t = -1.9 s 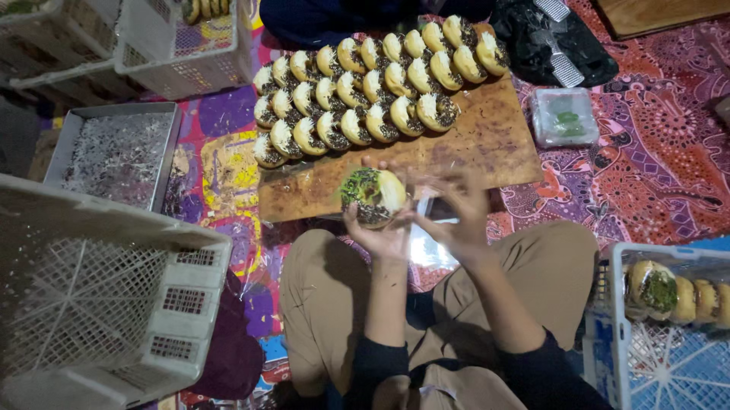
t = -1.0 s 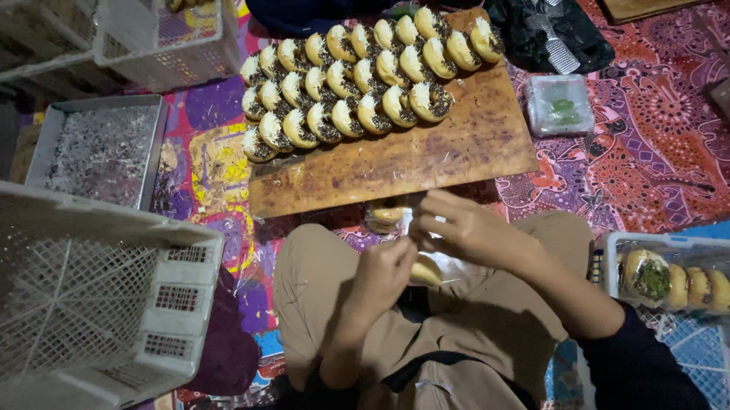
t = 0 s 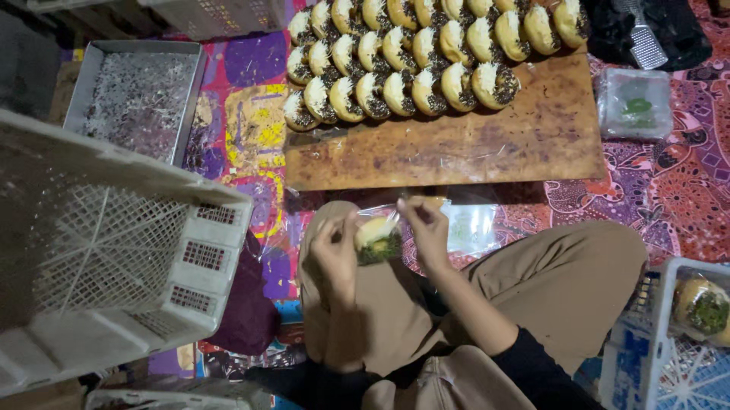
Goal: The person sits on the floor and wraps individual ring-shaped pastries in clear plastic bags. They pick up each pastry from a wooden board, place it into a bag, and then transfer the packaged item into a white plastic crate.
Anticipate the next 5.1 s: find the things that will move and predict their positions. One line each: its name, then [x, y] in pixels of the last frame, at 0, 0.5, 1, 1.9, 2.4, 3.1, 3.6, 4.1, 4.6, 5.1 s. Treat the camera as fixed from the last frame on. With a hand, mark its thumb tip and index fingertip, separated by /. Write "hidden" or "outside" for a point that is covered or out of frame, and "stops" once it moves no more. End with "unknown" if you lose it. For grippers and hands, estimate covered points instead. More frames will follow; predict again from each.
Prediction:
bagged ring pastry: [378, 239] [425, 207] [424, 205] [430, 336] outside outside [715, 388] stops
pair of bagged ring pastries: hidden hidden hidden [421, 291] outside [714, 388] [688, 377] stops
ring pastry with cheese and sprinkles: [495, 85] [495, 85] [495, 85] [495, 85] [495, 85] [495, 85] [495, 85] [495, 85] [502, 95] [520, 137]
clear plastic bag with green logo: hidden hidden hidden hidden hidden hidden hidden [533, 214] [380, 200] [389, 200]
left hand: [352, 221]/[352, 224] [407, 202]/[401, 209] [422, 192]/[417, 196] [446, 381]/[411, 284] [567, 352]/[542, 261] [461, 293]/[449, 260] [449, 317]/[449, 296] [545, 272]/[558, 247] [357, 191]/[368, 186] [366, 194]/[382, 186]
right hand: [405, 211]/[404, 217] [433, 201]/[448, 200] [425, 199]/[421, 199] [438, 354]/[427, 291] [724, 396]/outside [699, 319]/outside [480, 220]/[482, 218] [526, 256]/[525, 233] [481, 92]/[544, 71] [503, 157]/[561, 130]

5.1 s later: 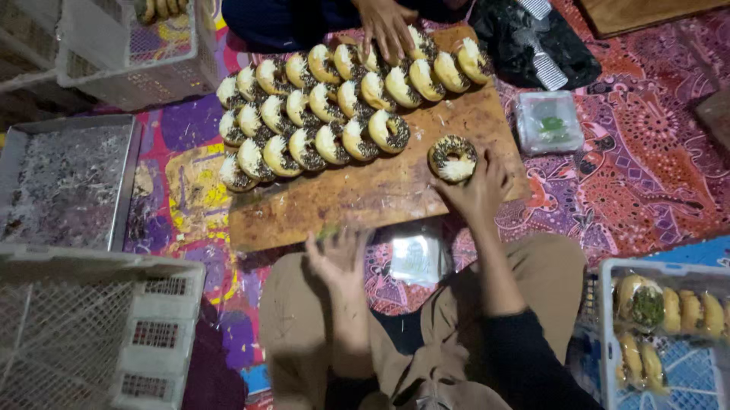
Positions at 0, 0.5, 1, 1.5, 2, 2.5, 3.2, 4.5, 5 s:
ring pastry with cheese and sprinkles: [453, 159] [412, 231] [374, 228] [447, 312] [447, 340] [386, 261] [344, 272] [366, 245] [366, 245]
clear plastic bag with green logo: [335, 236] [378, 217] [362, 219] [443, 302] [446, 333] [386, 259] [345, 277] [366, 245] [366, 245]
clear plastic bag with green logo: hidden hidden hidden hidden hidden hidden hidden [484, 239] [324, 240]
left hand: [311, 233]/[328, 222] [354, 218]/[373, 196] [377, 254]/[394, 208] [433, 287]/[435, 265] [425, 308]/[413, 315] [361, 274]/[357, 244] [312, 265]/[311, 268] [481, 275]/[484, 278] [301, 238]/[309, 231]
right hand: [438, 180]/[483, 150] [414, 263]/[436, 218] [404, 270]/[420, 231] [436, 288]/[426, 272] [451, 327]/[434, 307] [459, 256]/[474, 218] [371, 247]/[368, 252] [463, 254]/[482, 216] [387, 136]/[430, 97]

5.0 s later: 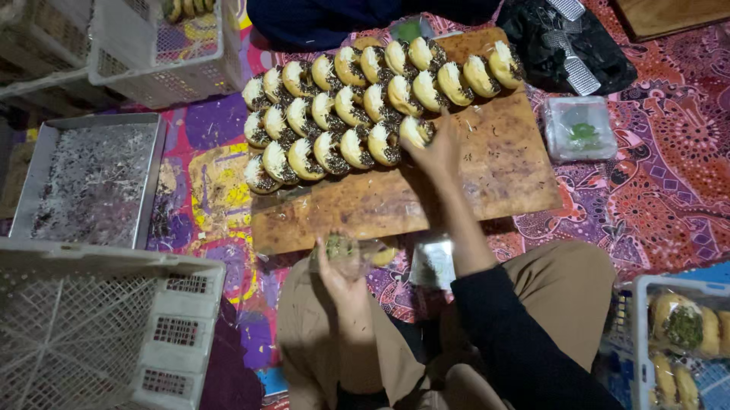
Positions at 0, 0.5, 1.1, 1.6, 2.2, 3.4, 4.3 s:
ring pastry with cheese and sprinkles: [417, 136] [448, 152] [379, 254] [446, 327] [450, 352] [352, 311] [382, 261]
clear plastic bag with green logo: [340, 249] [346, 240] [371, 247] [443, 326] [450, 352] [352, 311] [382, 261]
left hand: [317, 247]/[325, 240] [321, 232]/[344, 218] [354, 242]/[354, 213] [401, 279]/[399, 253] [429, 314]/[425, 311] [335, 310]/[331, 320] [502, 304]/[515, 282]
right hand: [403, 145]/[447, 105] [435, 171]/[471, 146] [395, 271]/[412, 227] [433, 290]/[428, 281] [464, 306]/[461, 292] [391, 310]/[384, 314] [492, 288]/[496, 258]

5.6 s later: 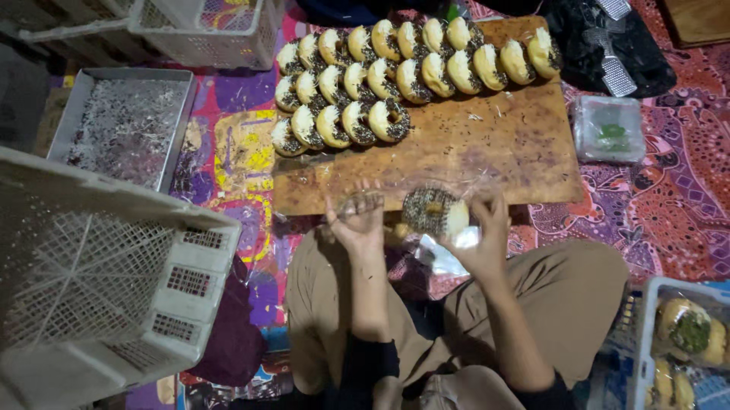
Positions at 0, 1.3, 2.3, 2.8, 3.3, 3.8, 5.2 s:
ring pastry with cheese and sprinkles: [435, 213] [478, 327] [445, 304] [419, 302] [411, 262] [372, 266] [397, 225]
clear plastic bag with green logo: [358, 207] [477, 321] [445, 300] [419, 302] [409, 258] [372, 270] [398, 224]
left hand: [328, 199]/[348, 191] [452, 279]/[460, 276] [418, 273]/[422, 245] [398, 276]/[396, 249] [372, 280]/[351, 252] [346, 234]/[350, 239] [523, 285]/[536, 282]
right hand: [438, 237]/[463, 201] [464, 280]/[463, 256] [465, 285]/[466, 272] [537, 193]/[526, 188] [399, 282]/[432, 218] [396, 233]/[393, 241] [503, 269]/[505, 238]

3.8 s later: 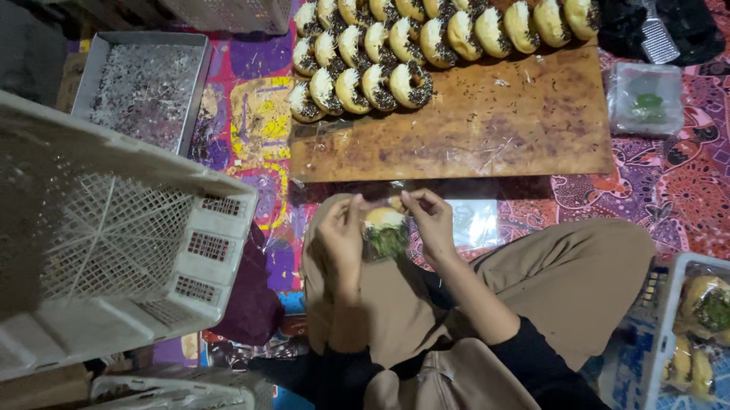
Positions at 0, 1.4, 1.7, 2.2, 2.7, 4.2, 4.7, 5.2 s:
ring pastry with cheese and sprinkles: [384, 231] [410, 193] stops
ring pastry with cheese and sprinkles: [411, 85] [411, 85] [411, 85] [411, 85] [414, 75] [422, 198] [490, 296] [435, 253]
clear plastic bag with green logo: [384, 236] [411, 192] stops
clear plastic bag with green logo: hidden [539, 205] [556, 203] [603, 235] [340, 191] [412, 190] [484, 291] [431, 252]
left hand: [358, 199]/[362, 204] [539, 254]/[553, 251] [484, 242]/[487, 236] [500, 220]/[489, 195] [315, 194]/[324, 184] [418, 194]/[445, 180] [463, 258]/[475, 252] [414, 234]/[425, 227]
right hand: [409, 200]/[406, 208] [518, 238]/[523, 207] [538, 236]/[548, 198] [545, 238]/[568, 199] [394, 92]/[444, 52] [449, 245]/[436, 243] [485, 258]/[471, 229] [613, 150]/[621, 120]

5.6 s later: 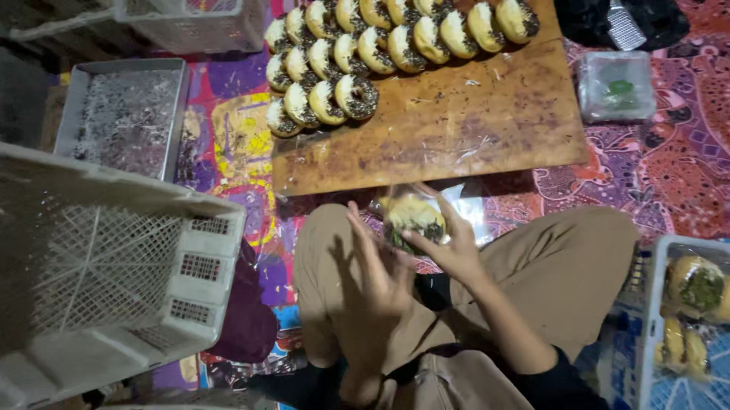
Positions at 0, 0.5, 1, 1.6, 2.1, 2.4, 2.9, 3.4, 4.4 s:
ring pastry with cheese and sprinkles: hidden hidden hidden [379, 212] [342, 265] [420, 249] outside outside outside
ring pastry with cheese and sprinkles: hidden hidden hidden [380, 227] [344, 283] [421, 265] outside outside outside
ring pastry with cheese and sprinkles: hidden hidden hidden [384, 246] [354, 300] [420, 284] outside outside hidden
ring pastry with cheese and sprinkles: [413, 223] [365, 224] [390, 207] [385, 262] [357, 318] [425, 299] outside outside hidden
clear plastic bag with green logo: [413, 225] [366, 224] [390, 208] hidden hidden hidden hidden hidden hidden
left hand: [405, 256]/[358, 220] [339, 221]/[339, 222] [377, 198]/[363, 204] [388, 242]/[370, 232] [367, 324]/[306, 260] [436, 313]/[398, 236] [560, 328]/[555, 270] [471, 274]/[469, 247] [436, 234]/[423, 217]
right hand: [407, 242]/[422, 198] [400, 214]/[395, 220] [402, 201]/[418, 199] [392, 251]/[402, 216] [370, 337]/[366, 242] [406, 318]/[402, 306] outside outside [461, 233]/[459, 232]

